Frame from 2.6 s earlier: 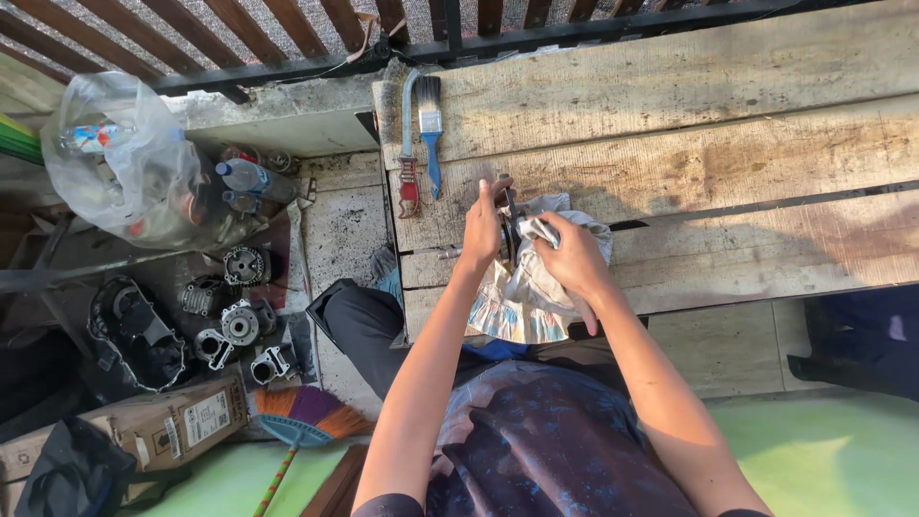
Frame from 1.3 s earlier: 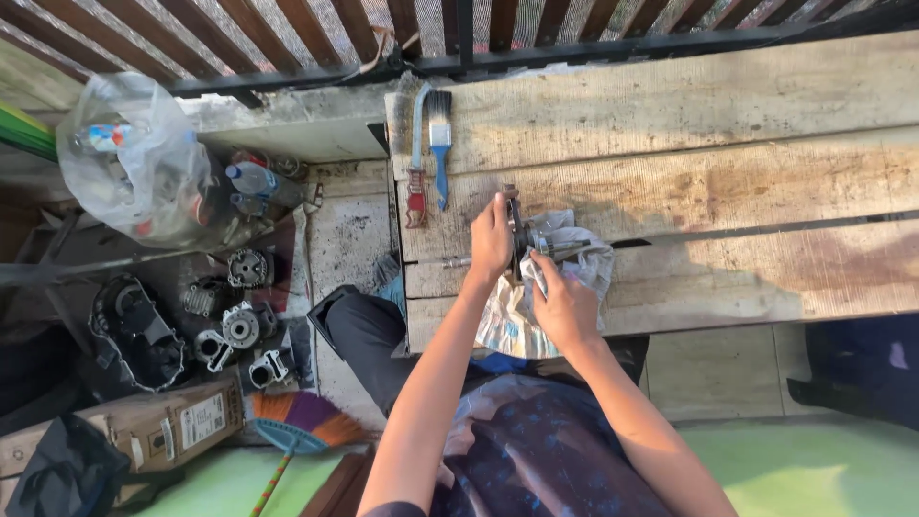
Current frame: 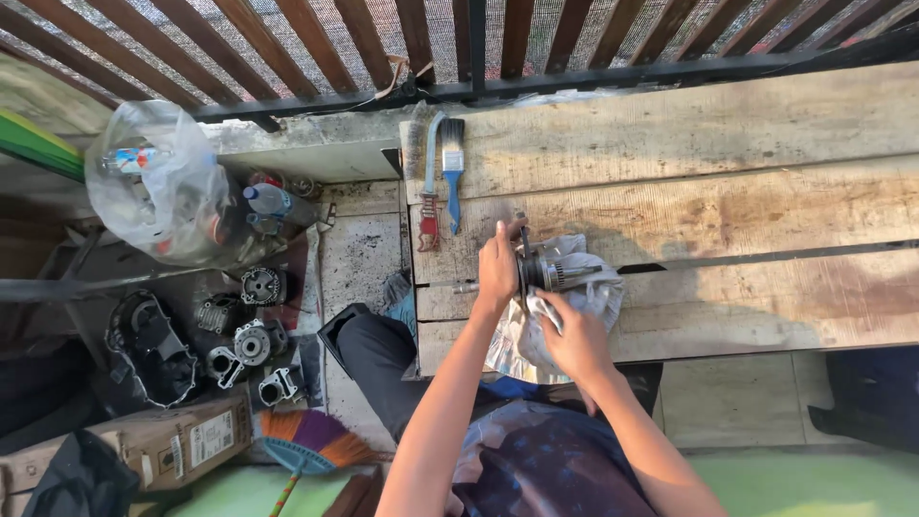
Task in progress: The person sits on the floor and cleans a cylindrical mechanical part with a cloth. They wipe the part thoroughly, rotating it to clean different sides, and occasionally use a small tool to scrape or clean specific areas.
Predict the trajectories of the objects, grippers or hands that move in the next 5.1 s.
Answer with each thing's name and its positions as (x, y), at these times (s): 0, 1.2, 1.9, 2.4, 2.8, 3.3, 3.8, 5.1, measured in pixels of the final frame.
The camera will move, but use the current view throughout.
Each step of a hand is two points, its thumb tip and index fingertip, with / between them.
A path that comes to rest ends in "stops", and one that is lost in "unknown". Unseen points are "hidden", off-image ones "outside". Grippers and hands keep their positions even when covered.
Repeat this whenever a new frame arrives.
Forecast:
stained white cloth: (553, 313) (558, 309) (561, 307) (554, 300) (565, 298) (564, 302) (553, 305) (545, 317)
small pink-handled tool: hidden (596, 397) (624, 376) (585, 372) hidden hidden hidden hidden
left hand: (499, 225)/(529, 220) (543, 242)/(528, 219) (549, 332)/(540, 306) (538, 318)/(526, 310) (536, 319)/(527, 309) (542, 326)/(527, 311) (540, 325)/(519, 311) (520, 225)/(515, 210)
right hand: (545, 322)/(536, 296) (567, 315)/(574, 286) (572, 296)/(559, 273) (539, 285)/(528, 261) (547, 316)/(537, 280) (542, 285)/(537, 256) (552, 288)/(539, 258) (557, 313)/(542, 280)

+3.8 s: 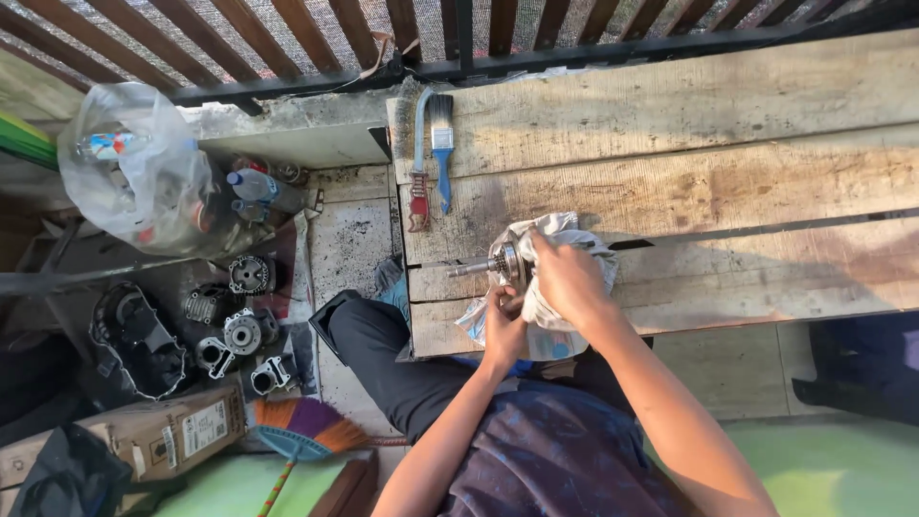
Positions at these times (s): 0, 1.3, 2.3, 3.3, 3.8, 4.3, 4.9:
metal crankshaft with connecting rod: (511, 263) (525, 245) (527, 249) (530, 246) (530, 249) (512, 256) (521, 252)
left hand: (537, 305)/(515, 292) (513, 205)/(508, 191) (518, 210)/(528, 213) (528, 201)/(532, 192) (556, 318)/(549, 271) (531, 297)/(519, 286) (532, 292)/(514, 280)
right hand: (547, 266)/(534, 237) (553, 292)/(537, 258) (544, 290)/(533, 252) (549, 303)/(542, 267) (588, 298)/(582, 264) (536, 255)/(527, 235) (542, 292)/(538, 257)

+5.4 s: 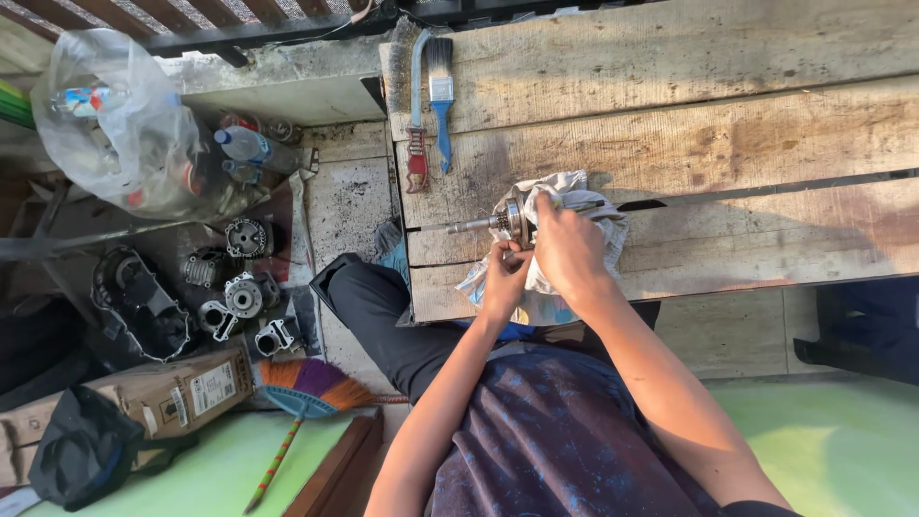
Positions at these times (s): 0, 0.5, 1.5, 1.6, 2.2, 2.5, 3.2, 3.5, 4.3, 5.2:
metal crankshaft with connecting rod: (517, 220) (533, 221) (550, 209) (554, 209) (580, 160) (555, 188) (547, 231) (545, 227) (540, 222) (535, 256)
stained white cloth: (546, 256) (565, 261) (560, 272) (561, 273) (560, 259) (555, 265) (571, 266) (567, 265) (556, 255) (562, 224)
small pink-handled tool: hidden hidden (635, 341) (637, 336) (621, 327) (618, 328) (622, 320) (618, 322) hidden hidden
left hand: (538, 254)/(519, 247) (543, 257)/(514, 251) (551, 247)/(531, 180) (554, 247)/(533, 179) (597, 205)/(559, 135) (567, 230)/(536, 164) (548, 276)/(535, 205) (548, 270)/(534, 201) (547, 251)/(529, 183) (533, 274)/(526, 213)
right hand: (545, 230)/(539, 198) (595, 275)/(582, 243) (603, 273)/(594, 245) (608, 270)/(599, 242) (609, 258)/(606, 250) (608, 259)/(607, 239) (607, 254)/(609, 231) (603, 254)/(607, 231) (570, 221)/(560, 192) (554, 251)/(547, 220)

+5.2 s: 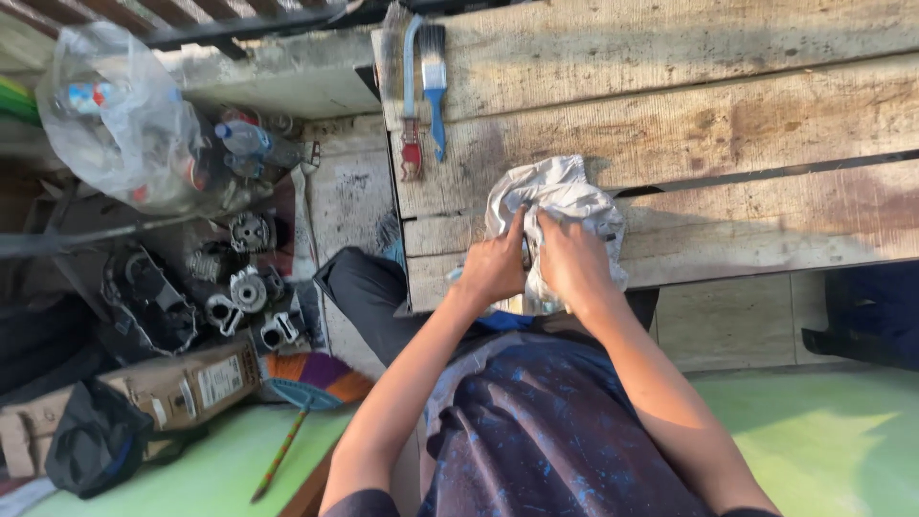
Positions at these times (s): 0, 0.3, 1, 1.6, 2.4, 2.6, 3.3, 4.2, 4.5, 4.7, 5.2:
metal crankshaft with connecting rod: (527, 251) (527, 254) (527, 254) (529, 258) (532, 257) (527, 259) (544, 254) (540, 217) (535, 211) (538, 210) (536, 219)
stained white cloth: (553, 220) (559, 223) (553, 231) (561, 233) (558, 230) (551, 230) (563, 229) (557, 248) (554, 241) stops
small pink-handled tool: hidden (589, 349) hidden hidden hidden hidden hidden hidden hidden hidden (612, 322)
left hand: (525, 269)/(518, 208) (525, 274)/(517, 210) (530, 294)/(510, 225) (528, 298)/(505, 239) (536, 289)/(515, 234) (533, 290)/(518, 235) (534, 216)/(518, 233) (541, 180)/(531, 175) (540, 188)/(528, 175) (545, 184)/(533, 173) (538, 162)/(528, 165)
right hand: (545, 246)/(539, 216) (548, 265)/(542, 236) (573, 289)/(557, 249) (577, 283)/(562, 248) (578, 290)/(558, 254) (562, 272)/(548, 238) (597, 284)/(608, 251) (580, 264)/(582, 227) (565, 260)/(560, 222) (565, 256)/(560, 220) (573, 243)/(567, 207)

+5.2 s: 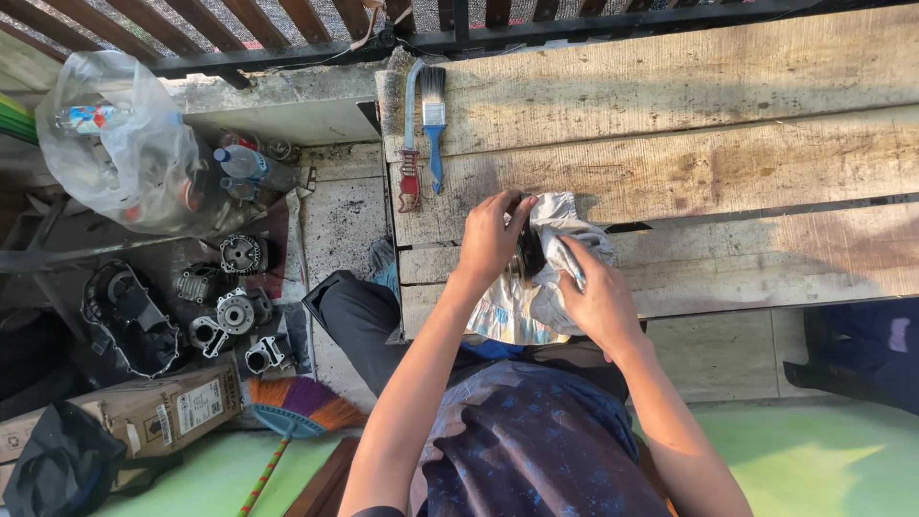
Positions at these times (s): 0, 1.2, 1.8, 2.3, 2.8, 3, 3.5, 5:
metal crankshaft with connecting rod: (530, 251) (527, 256) (520, 260) (539, 248) (532, 242) (520, 240) (520, 229) (526, 243)
small pink-handled tool: (606, 355) hidden (590, 338) (623, 333) (625, 335) (614, 334) (590, 329) (643, 322)
left hand: (531, 197)/(521, 198) (532, 206)/(523, 215) (532, 201)/(524, 216) (552, 210)/(545, 204) (537, 285)/(536, 275) (532, 290)/(513, 284) (531, 282)/(515, 276) (552, 289)/(543, 266)
right hand: (566, 275)/(560, 240) (533, 288)/(531, 281) (546, 269)/(548, 255) (593, 260)/(599, 235) (580, 261)/(580, 240) (539, 227)/(540, 212) (547, 258)/(546, 246) (596, 247)/(596, 225)

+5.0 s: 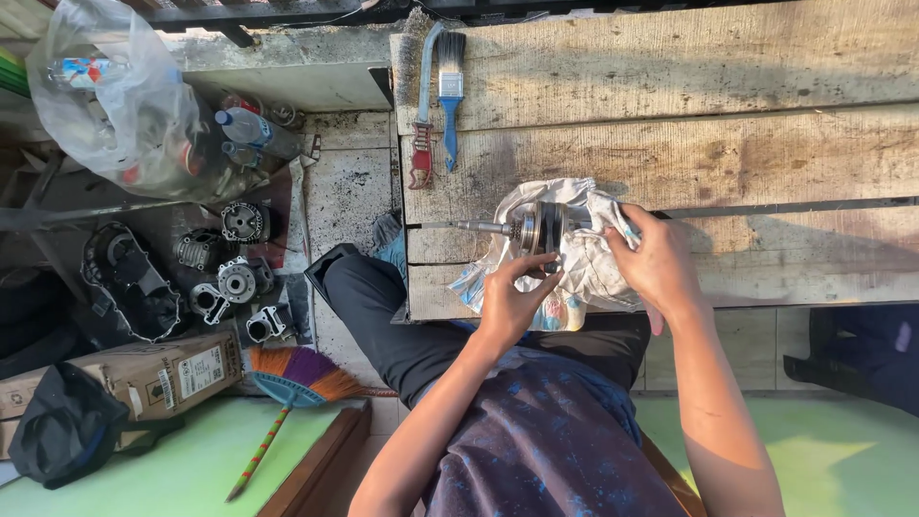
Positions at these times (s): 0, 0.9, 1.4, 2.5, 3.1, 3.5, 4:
metal crankshaft with connecting rod: (538, 228) (529, 257) (535, 266) (527, 258) (525, 255) (531, 252) (530, 249)
stained white cloth: (574, 256) (555, 234) (570, 250) (550, 239) (554, 241) (557, 243) (557, 254)
small pink-handled tool: (653, 316) (582, 310) (644, 321) hidden hidden hidden hidden
left hand: (562, 276)/(554, 253) (559, 304)/(555, 284) (562, 320)/(558, 298) (552, 316)/(551, 299) stops
right hand: (611, 236)/(612, 214) (544, 242)/(549, 235) (605, 247)/(614, 228) (564, 243)/(550, 230) (579, 278)/(561, 242) (587, 301)/(557, 257) (582, 307)/(557, 263)

